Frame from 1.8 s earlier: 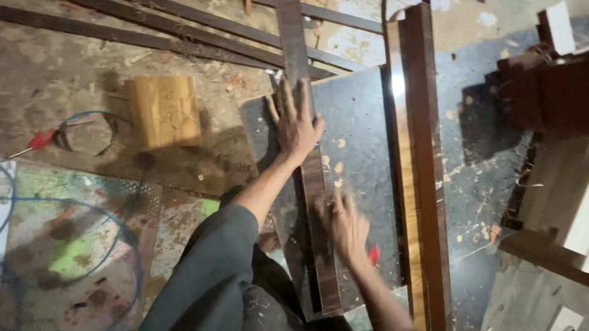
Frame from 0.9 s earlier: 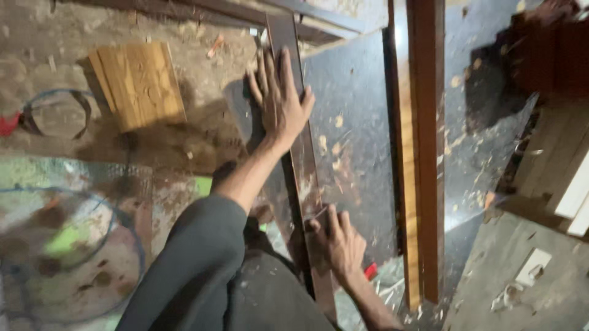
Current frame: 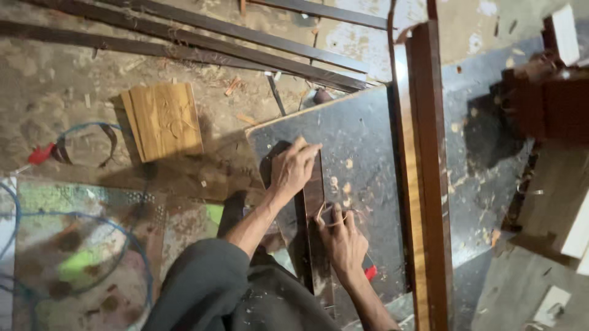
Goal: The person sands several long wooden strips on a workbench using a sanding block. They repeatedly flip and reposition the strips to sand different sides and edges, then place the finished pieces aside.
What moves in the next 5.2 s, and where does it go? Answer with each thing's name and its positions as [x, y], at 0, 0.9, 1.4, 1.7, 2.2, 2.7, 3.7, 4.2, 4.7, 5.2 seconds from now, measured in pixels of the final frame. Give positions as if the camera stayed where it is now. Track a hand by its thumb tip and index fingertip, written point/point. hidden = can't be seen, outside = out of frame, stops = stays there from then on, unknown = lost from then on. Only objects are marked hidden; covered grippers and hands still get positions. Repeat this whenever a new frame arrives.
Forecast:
long dark brown wooden strip: [318, 248] [315, 248] [379, 288] outside [315, 193] [307, 199] [309, 188] [310, 199] [320, 205] [328, 208]
flat metal blade with red end: [350, 246] [328, 329] outside outside outside [336, 328] outside outside outside [374, 292]
left hand: [312, 155]/[318, 147] [299, 118]/[307, 120] outside outside [310, 328]/[345, 293] [312, 328]/[332, 311] [326, 319]/[336, 323] [325, 328]/[340, 330] [369, 304]/[370, 294] [343, 165]/[320, 138]
right hand: [315, 208]/[332, 189] [308, 306]/[340, 286] outside outside outside [317, 319]/[318, 319] [311, 322]/outside [316, 327]/[333, 327] [338, 313]/[349, 303] [339, 268]/[353, 255]

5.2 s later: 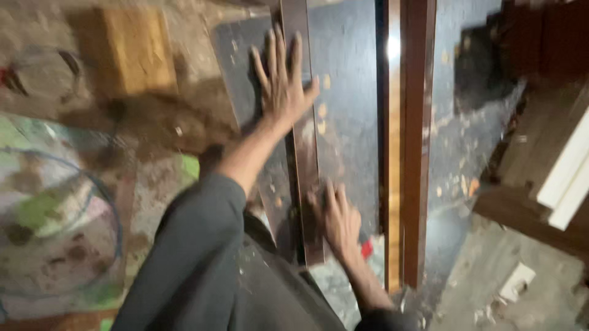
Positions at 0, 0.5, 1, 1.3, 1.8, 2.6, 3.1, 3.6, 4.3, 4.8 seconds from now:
long dark brown wooden strip: [302, 124] [297, 107] [302, 147] [302, 174] [302, 184] [295, 184] [262, 178] [283, 103] [271, 78] [268, 76]
flat metal blade with red end: [345, 223] [342, 249] [337, 222] [340, 197] [338, 169] [324, 222] [267, 266] [252, 291] [263, 286] [321, 284]
left hand: [321, 79]/[296, 32] [321, 145]/[299, 106] [318, 55]/[289, 3] [317, 107]/[294, 66] [304, 69]/[308, 63] [228, 11]/[232, 14] [281, 171]/[261, 135] [292, 214]/[334, 202] [291, 247]/[303, 252] [302, 251]/[316, 241]
right hand: [311, 200]/[327, 187] [314, 223]/[330, 202] [306, 184]/[322, 165] [311, 167]/[328, 149] [303, 150]/[324, 137] [302, 200]/[339, 179] [256, 256]/[285, 236] [251, 266]/[281, 267] [280, 249]/[294, 261] [295, 252]/[313, 242]

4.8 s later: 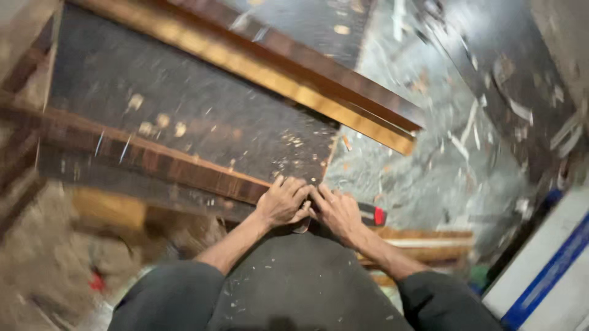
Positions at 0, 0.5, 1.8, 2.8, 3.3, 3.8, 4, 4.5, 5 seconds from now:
long dark brown wooden strip: [115, 147] [146, 152] [166, 140] [193, 145] [236, 174] [208, 184] [205, 184] [199, 175] [241, 192]
flat metal blade with red end: [352, 208] [336, 178] [246, 141] [230, 119] [275, 161] [211, 140] [203, 124] [194, 96] [296, 216]
left hand: [309, 203]/[308, 187] [283, 167]/[270, 144] [159, 114]/[110, 111] [137, 88]/[73, 89] [131, 114]/[122, 104] [128, 120]/[125, 111] [133, 122]/[127, 112] [122, 114]/[116, 113] [181, 193]/[170, 194]
right hand: [308, 208]/[311, 188] [298, 189]/[297, 164] [215, 161]/[218, 137] [198, 132]/[196, 108] [238, 168]/[235, 139] [168, 144]/[159, 111] [174, 140]/[164, 108] [183, 127]/[150, 89] [275, 217]/[264, 188]

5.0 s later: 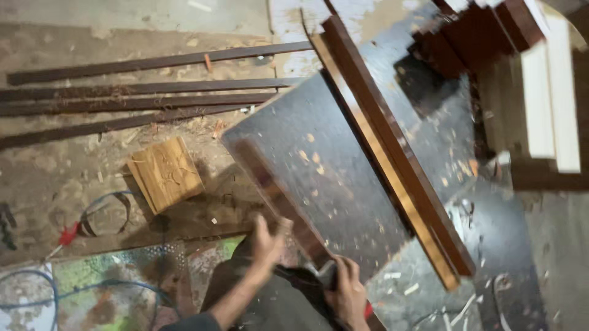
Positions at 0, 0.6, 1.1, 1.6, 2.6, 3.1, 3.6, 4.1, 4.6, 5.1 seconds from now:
long dark brown wooden strip: [311, 244] [305, 194] [270, 164] [267, 171] [278, 179] [288, 188] [280, 171] [284, 168] [288, 178] [300, 194]
flat metal blade with red end: [346, 292] outside [331, 326] [359, 329] [317, 172] [356, 239] [397, 260] [344, 224] [361, 245] [346, 211]
left hand: [280, 215]/[264, 210] [361, 272]/[385, 249] [353, 270]/[366, 262] [346, 284]/[351, 280] [348, 272]/[320, 252] [340, 279]/[327, 260] [312, 249]/[309, 249] [279, 124]/[252, 102] [308, 180]/[283, 161] [282, 125]/[261, 104]
right hand: [324, 282]/[335, 252] [336, 321]/[362, 313] [338, 287]/[351, 296] [340, 289]/[356, 285] [310, 199]/[312, 195] [348, 268]/[349, 261] [381, 257]/[386, 240] [315, 223]/[327, 206] [329, 231]/[335, 210] [314, 210]/[325, 194]

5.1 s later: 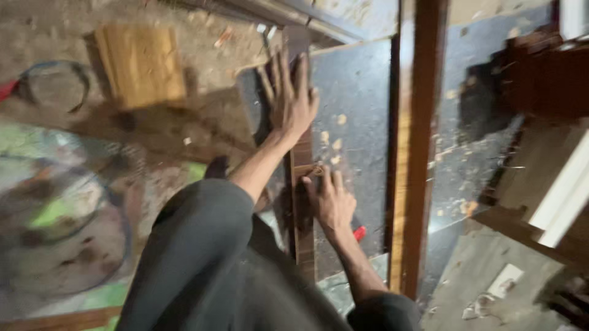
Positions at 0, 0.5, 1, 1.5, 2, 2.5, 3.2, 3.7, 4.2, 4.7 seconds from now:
long dark brown wooden strip: [302, 175] [303, 214] [304, 210] [306, 220] [299, 190] [306, 121] [287, 126] [289, 152] [302, 123] [387, 197]
flat metal blade with red end: [338, 205] [334, 228] [331, 201] [338, 183] [295, 250] [285, 312] [268, 302] [302, 313] [316, 280] outside
left hand: [315, 85]/[302, 48] [311, 150]/[299, 119] [304, 125]/[308, 118] [303, 110]/[299, 109] [315, 203]/[285, 172] [318, 264]/[347, 246] [295, 267]/[307, 272] [298, 270]/[310, 271] [306, 227]/[308, 213] [359, 253]/[344, 232]
right hand: [306, 191]/[323, 178] [306, 203]/[324, 187] [300, 167]/[324, 144] [305, 168]/[334, 144] [289, 245]/[311, 232] [283, 298]/[303, 294] [285, 271]/[294, 282] [296, 279]/[315, 276] [290, 267]/[311, 250] [283, 328]/[298, 323]

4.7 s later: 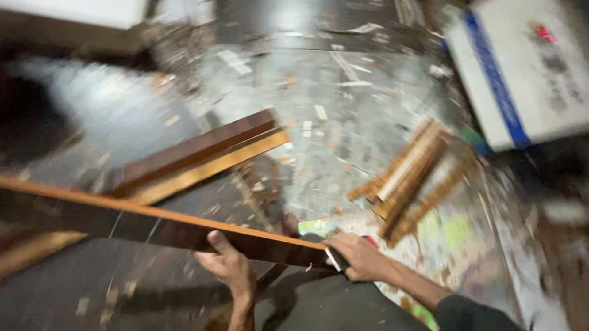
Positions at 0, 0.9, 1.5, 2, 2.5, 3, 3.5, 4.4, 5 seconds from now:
long dark brown wooden strip: [147, 225] [440, 199] hidden hidden hidden hidden hidden hidden hidden
long dark brown wooden strip: [166, 167] [166, 167] [166, 167] [141, 165] [239, 226] [226, 228] [238, 235] [247, 234] [249, 237]
flat metal blade with red end: [350, 253] hidden hidden hidden hidden [253, 213] outside outside outside
left hand: [220, 229]/[216, 235] [298, 255]/[294, 249] [172, 190]/[146, 171] [128, 171]/[117, 151] [246, 236]/[228, 211] [226, 235]/[199, 229] outside outside outside
right hand: [330, 262]/[325, 245] [435, 233]/[440, 231] [293, 220]/[291, 214] unknown

